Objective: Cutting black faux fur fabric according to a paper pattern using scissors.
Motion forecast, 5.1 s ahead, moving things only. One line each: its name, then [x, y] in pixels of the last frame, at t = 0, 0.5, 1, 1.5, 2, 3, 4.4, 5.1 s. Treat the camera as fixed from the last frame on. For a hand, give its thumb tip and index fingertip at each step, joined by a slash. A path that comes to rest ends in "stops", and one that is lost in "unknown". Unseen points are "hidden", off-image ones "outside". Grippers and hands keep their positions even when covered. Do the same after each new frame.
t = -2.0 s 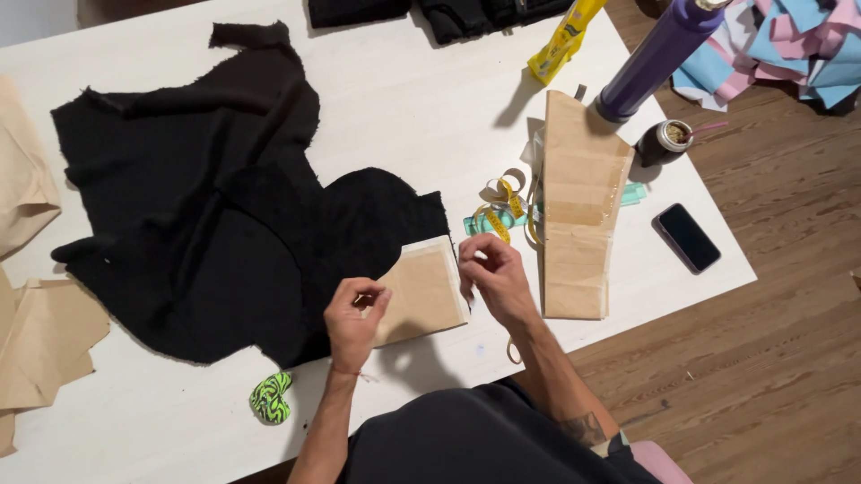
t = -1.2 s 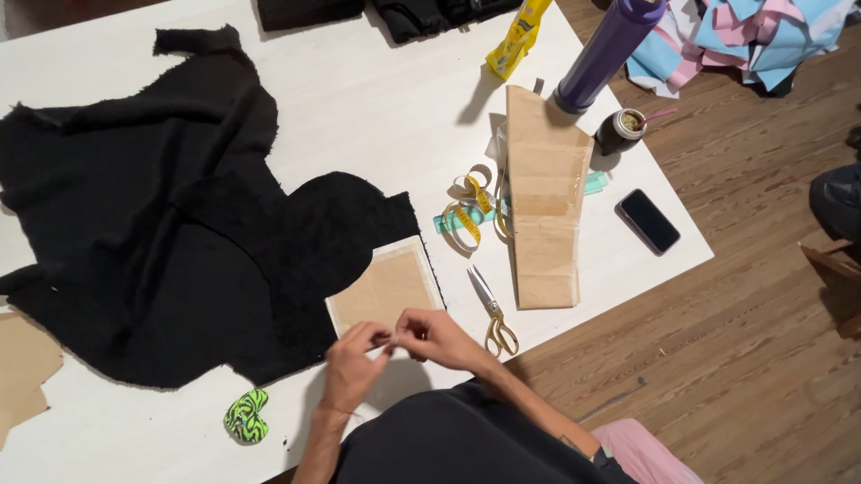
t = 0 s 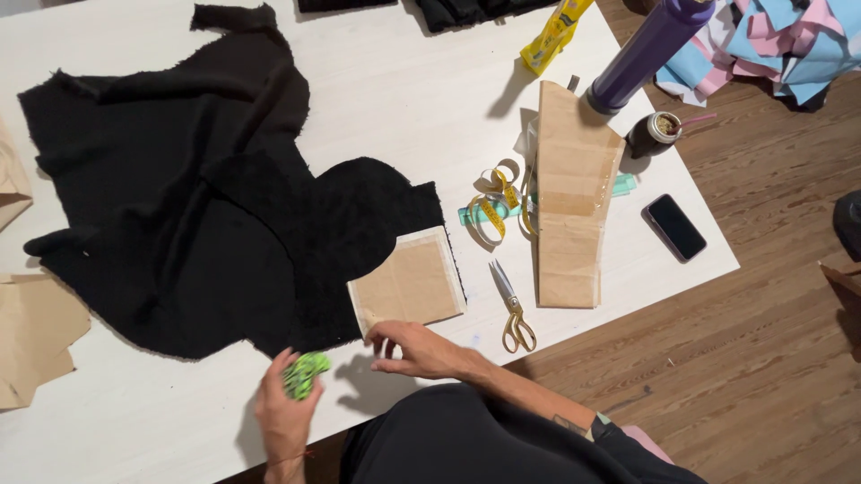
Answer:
green zebra-print pincushion: [304, 374] [423, 304] [427, 292] [364, 300] [235, 329] [246, 321] stops
left hand: [321, 376]/[288, 349] [428, 326]/[403, 279] [432, 314]/[417, 277] [371, 315]/[349, 287] [256, 319]/[223, 301] [428, 288]/[428, 270] [433, 262]/[434, 249] [421, 263]/[433, 250]
right hand: [371, 366]/[371, 344] [428, 307]/[430, 287] [450, 296]/[447, 282] [473, 271]/[471, 263] [466, 258]/[465, 253] [438, 270]/[441, 265] [429, 267]/[437, 263] [433, 264]/[438, 257]

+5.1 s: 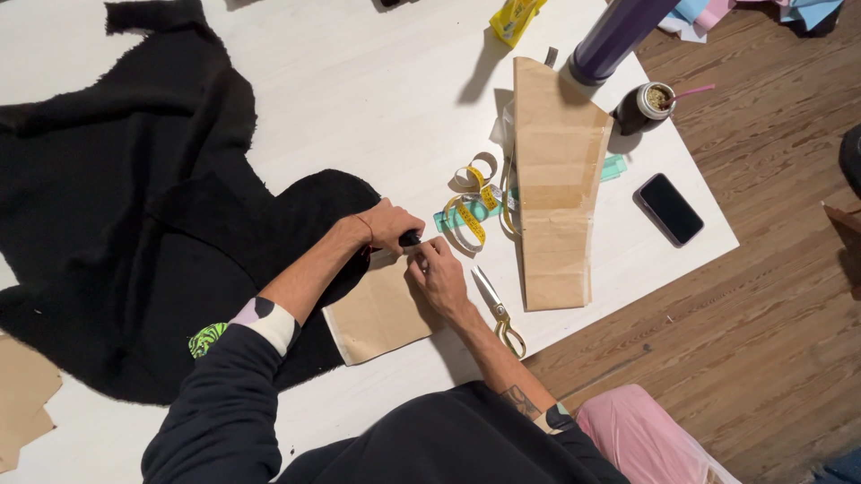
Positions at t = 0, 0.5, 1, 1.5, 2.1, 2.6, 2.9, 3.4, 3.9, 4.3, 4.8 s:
small brown paper pattern: [381, 309] [383, 310] [385, 308] [384, 310] [386, 312] [405, 319] stops
left hand: [399, 255]/[411, 238] [391, 260]/[415, 237] [399, 250]/[423, 228] [398, 247]/[423, 230] [400, 249]/[419, 232] [406, 237]/[417, 201] [405, 303]/[382, 263] [407, 316]/[380, 276] [403, 319]/[375, 279] stops
right hand: [411, 262]/[415, 253] [416, 259]/[419, 252] [417, 257]/[418, 251] [410, 261]/[414, 256] [410, 262]/[415, 255] [413, 278]/[410, 244] [405, 278]/[407, 241] [392, 299]/[400, 250] [395, 225]/[402, 181] [406, 227]/[423, 190] [409, 219]/[413, 183]

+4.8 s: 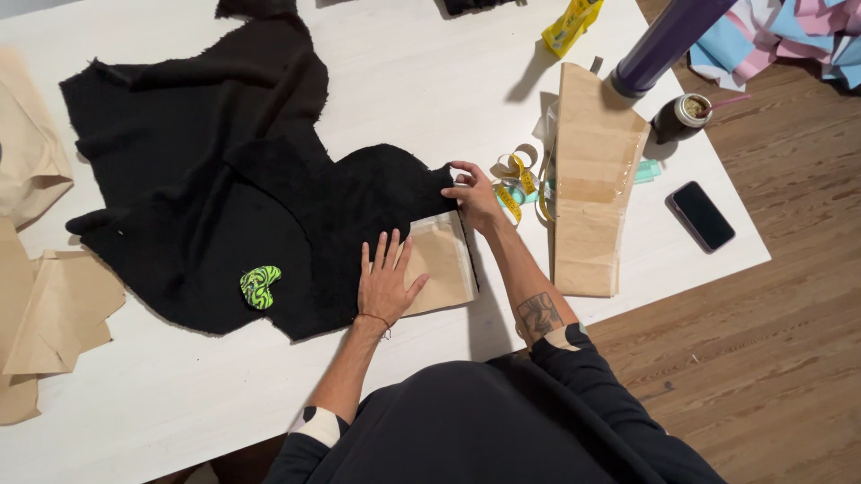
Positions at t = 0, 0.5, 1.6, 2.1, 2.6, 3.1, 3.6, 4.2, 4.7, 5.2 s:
gold-handled scissors: [522, 273] [522, 273] [522, 273] [522, 273] [522, 273] [522, 273] [530, 278] [549, 305] [554, 295] [486, 337]
left hand: [427, 276]/[407, 237] [428, 276]/[407, 237] [429, 273]/[409, 235] [430, 274]/[410, 237] [448, 283]/[426, 242] [447, 284]/[427, 244] [428, 280]/[403, 241] [374, 314]/[351, 292] [397, 335]/[391, 309] [399, 332]/[399, 320]
right hand: [444, 195]/[451, 165] [451, 201]/[454, 185] [438, 207]/[434, 185] [445, 202]/[452, 173] [409, 227]/[417, 187] [425, 219]/[440, 180] [520, 307]/[524, 287] [553, 317]/[557, 307] [557, 322]/[571, 309] [499, 371]/[489, 359]

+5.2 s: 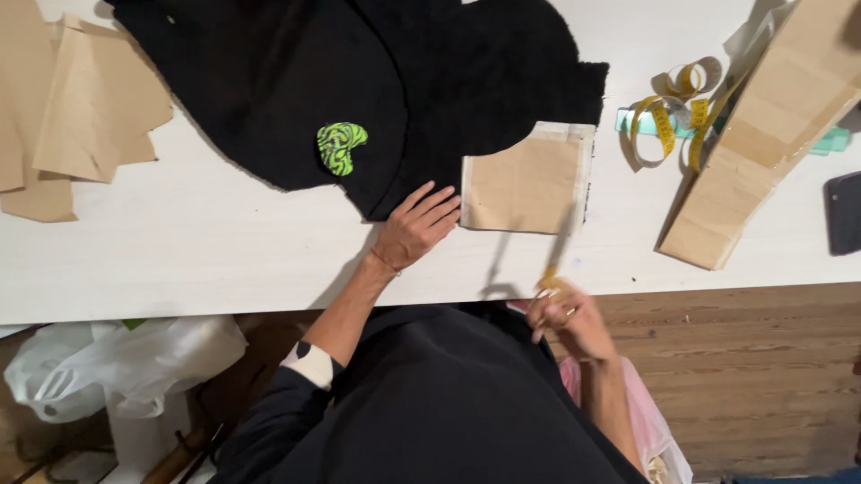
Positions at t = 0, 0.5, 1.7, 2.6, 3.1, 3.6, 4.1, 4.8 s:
gold-handled scissors: [553, 266] [493, 291] [468, 268] [469, 254] [469, 252] [471, 241] [470, 232] [473, 215]
black faux fur fabric: [352, 67] [352, 67] [352, 67] [370, 68] [366, 70] [365, 68] [363, 67] [361, 54]
left hand: [452, 223]/[457, 211] [460, 225]/[465, 189] [462, 221]/[465, 209] [464, 222]/[463, 214] [464, 223]/[463, 216] stops
right hand: [550, 305]/[539, 284] [513, 302]/[484, 326] [466, 284]/[455, 304] [462, 269]/[454, 281] [462, 267]/[458, 280] [465, 261]/[459, 277] [465, 248]/[463, 267] [467, 230]/[458, 248]

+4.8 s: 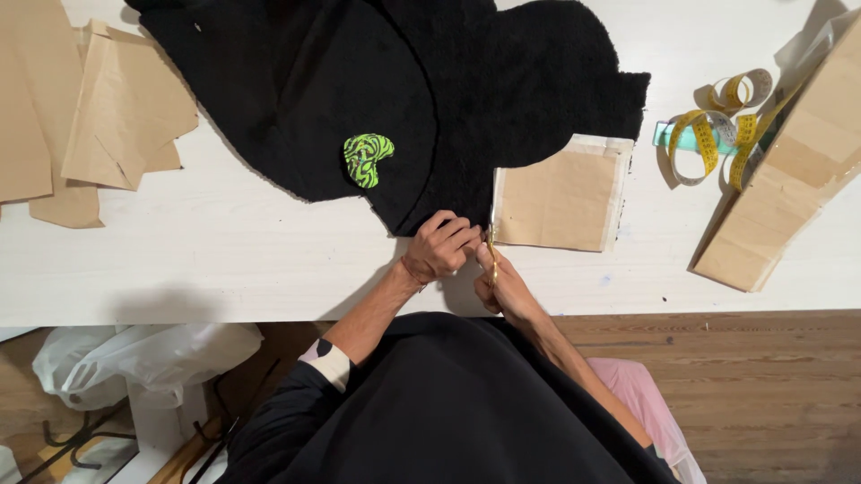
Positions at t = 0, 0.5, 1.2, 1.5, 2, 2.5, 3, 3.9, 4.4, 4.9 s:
gold-handled scissors: [491, 235] [495, 230] [499, 213] [500, 211] [504, 205] [512, 261] [567, 286] [725, 209] [679, 199] [686, 192]
black faux fur fabric: [385, 70] [388, 64] [392, 59] [391, 62] [392, 51] [458, 198] stops
left hand: [476, 243]/[474, 235] [477, 245]/[474, 237] [473, 240]/[470, 240] [472, 242]/[469, 242] [473, 239]/[473, 239] [496, 240]/[501, 212] [524, 248]/[536, 199] [627, 231]/[611, 199] [615, 219]/[597, 196] [608, 219]/[593, 197]
right hand: [483, 246]/[472, 262] [484, 242]/[472, 256] [495, 226]/[471, 245] [495, 222]/[475, 241] [495, 217]/[483, 236] [518, 280]/[496, 297] [579, 305]/[546, 311] [751, 226]/[736, 250] [707, 222]/[698, 243] [720, 215]/[710, 236]

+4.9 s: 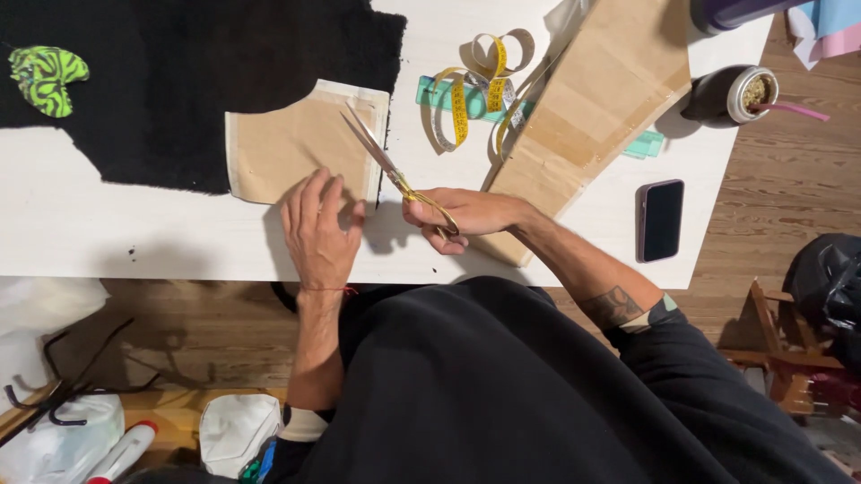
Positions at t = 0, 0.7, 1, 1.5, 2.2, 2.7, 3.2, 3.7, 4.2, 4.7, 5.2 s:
gold-handled scissors: [397, 176] [419, 160] [411, 161] [421, 170] [387, 158] [398, 150] [388, 146] [384, 142] [377, 136] [369, 130] [357, 129]
left hand: [359, 204]/[338, 178] [362, 195]/[333, 169] [361, 192]/[329, 171] [344, 177]/[327, 171] [337, 174]/[334, 177] [337, 172]/[336, 178] [340, 172]/[337, 178] [339, 171]/[335, 174] [336, 165]/[331, 166] [341, 169]/[336, 173] [355, 173]/[347, 169]
right hand: [415, 202]/[431, 225] [432, 173]/[487, 183] [422, 163]/[449, 192] [435, 166]/[474, 194] [400, 172]/[440, 184] [418, 168]/[454, 179] [406, 163]/[438, 177] [397, 157]/[433, 170] [376, 157]/[417, 168] [371, 151]/[409, 164] [363, 146]/[403, 163]

